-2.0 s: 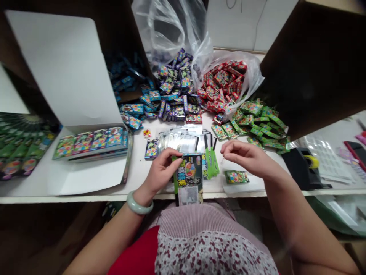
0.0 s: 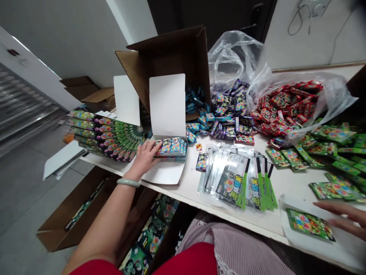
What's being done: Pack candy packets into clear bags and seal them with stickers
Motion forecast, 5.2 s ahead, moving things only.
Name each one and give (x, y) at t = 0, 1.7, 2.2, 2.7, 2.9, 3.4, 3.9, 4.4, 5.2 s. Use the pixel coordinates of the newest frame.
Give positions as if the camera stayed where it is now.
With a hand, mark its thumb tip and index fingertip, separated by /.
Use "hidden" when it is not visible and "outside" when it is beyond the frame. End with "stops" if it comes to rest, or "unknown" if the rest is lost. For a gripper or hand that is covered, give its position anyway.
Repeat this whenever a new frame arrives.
filled clear candy bag with black-green card: (167, 147) hidden hidden hidden hidden (186, 144) stops
sheet of round stickers: hidden outside outside (326, 158) (310, 193) (291, 216) (291, 215) (305, 225) (294, 220)

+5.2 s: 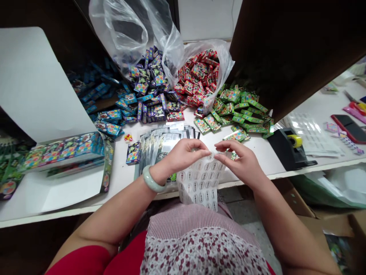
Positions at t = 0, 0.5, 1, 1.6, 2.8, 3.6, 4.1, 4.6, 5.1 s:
green candy packet: hidden hidden hidden hidden hidden hidden (227, 156) (215, 167) (211, 170)
sheet of round stickers: (200, 180) (201, 179) (199, 179) (200, 178) (194, 179) (202, 176) (201, 171) (215, 167) (211, 180)
left hand: (211, 153)/(208, 158) (198, 147)/(196, 152) (198, 151)/(198, 149) (195, 149)/(194, 150) (188, 146)/(184, 149) (190, 147)/(186, 150) (190, 143)/(184, 144) (204, 142)/(200, 142) (153, 161)/(142, 151)
right hand: (215, 155)/(215, 151) (214, 153)/(216, 157) (213, 154)/(213, 150) (211, 152)/(210, 154) (200, 150)/(195, 149) (197, 148)/(190, 143) (233, 163)/(230, 154) (223, 173)/(216, 167) (192, 154)/(188, 151)

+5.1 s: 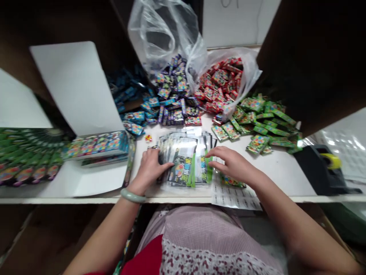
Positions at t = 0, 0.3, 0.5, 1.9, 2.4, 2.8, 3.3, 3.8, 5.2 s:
clear bag with black-green printed card: (184, 163) (184, 163) (183, 167) (176, 169) (177, 155) (183, 166) (188, 180) (188, 193) (180, 192)
left hand: (169, 162)/(159, 152) (167, 164)/(160, 153) (168, 162)/(165, 158) (156, 171)/(165, 161) (158, 155)/(160, 147) (162, 155)/(167, 149) (167, 165)/(165, 150) (160, 166)/(161, 157) (168, 167)/(169, 166)
right hand: (210, 161)/(205, 158) (178, 152)/(181, 139) (178, 155)/(181, 144) (175, 163)/(175, 163) (183, 150)/(189, 127) (177, 170)/(189, 170) (192, 165)/(198, 147) (185, 164)/(187, 155) (194, 168)/(190, 164)

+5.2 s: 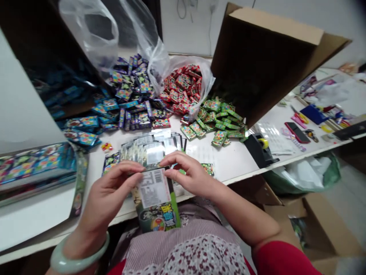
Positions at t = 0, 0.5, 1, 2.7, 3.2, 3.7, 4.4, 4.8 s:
clear bag with black-green printed card: (156, 200) (160, 193) (157, 194) hidden hidden (158, 195) stops
left hand: (138, 175)/(139, 174) (142, 169)/(142, 168) (140, 169)/(139, 168) unknown
right hand: (168, 170)/(163, 166) (215, 152)/(212, 149) (215, 151)/(212, 150) (210, 149)/(210, 148) (210, 149)/(210, 148) (213, 151)/(212, 151) (215, 152)/(213, 154) (217, 151)/(218, 152)

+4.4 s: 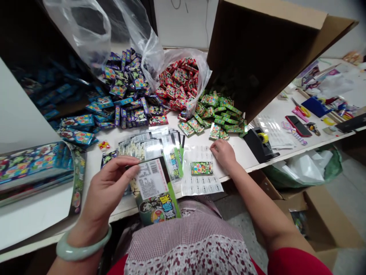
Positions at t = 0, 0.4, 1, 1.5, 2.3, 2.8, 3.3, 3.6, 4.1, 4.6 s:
clear bag with black-green printed card: (156, 191) (154, 192) (139, 210) (141, 207) (143, 163) (142, 168) (142, 166) (135, 168) (141, 169) (125, 168)
green candy packet: (215, 131) (215, 131) hidden hidden (214, 131) (213, 130) (179, 139) (160, 155) (162, 161) hidden
left hand: (137, 167)/(136, 165) (136, 167)/(136, 165) (135, 173)/(136, 174) (139, 174)/(131, 172) (120, 169)/(109, 163) (119, 177)/(108, 168) (145, 180)/(138, 152) (138, 182)/(125, 152) (143, 186)/(130, 156) (130, 180)/(115, 153)
right hand: (212, 148)/(211, 150) (215, 146)/(216, 147) (131, 170)/(142, 168) (135, 169)/(139, 162) (212, 135)/(218, 126) (213, 130)/(214, 128) (179, 139)/(184, 128) (159, 155)/(162, 141) (156, 159)/(156, 147) (176, 105)/(176, 100)

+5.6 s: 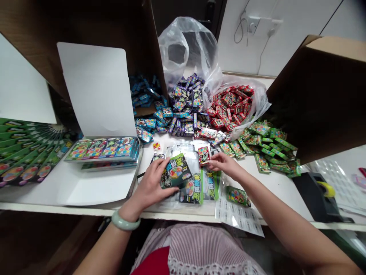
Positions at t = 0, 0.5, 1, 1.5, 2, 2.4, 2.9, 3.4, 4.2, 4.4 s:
clear bag with black-green printed card: (174, 173) (176, 175) (186, 181) (172, 173) (168, 172) (171, 173) (176, 176) (187, 182) (159, 180) (156, 180)
red candy packet: (204, 155) (206, 156) (203, 179) hidden hidden hidden hidden hidden hidden hidden
purple candy packet: hidden hidden hidden (193, 121) (193, 121) (199, 155) (206, 155) (203, 179) hidden hidden
left hand: (174, 185)/(171, 158) (177, 191)/(174, 160) (183, 199)/(183, 166) (174, 190)/(167, 158) (170, 188)/(161, 157) (174, 188)/(167, 158) (178, 193)/(173, 161) (185, 200)/(184, 166) (165, 209)/(154, 164) (160, 208)/(150, 164)
right hand: (210, 161)/(214, 159) (204, 167)/(204, 149) (209, 190)/(196, 166) (194, 142)/(191, 139) (194, 133)/(192, 129) (207, 159)/(209, 157) (204, 164)/(202, 145) (207, 192)/(195, 168) (148, 131)/(139, 125) (150, 131)/(146, 128)

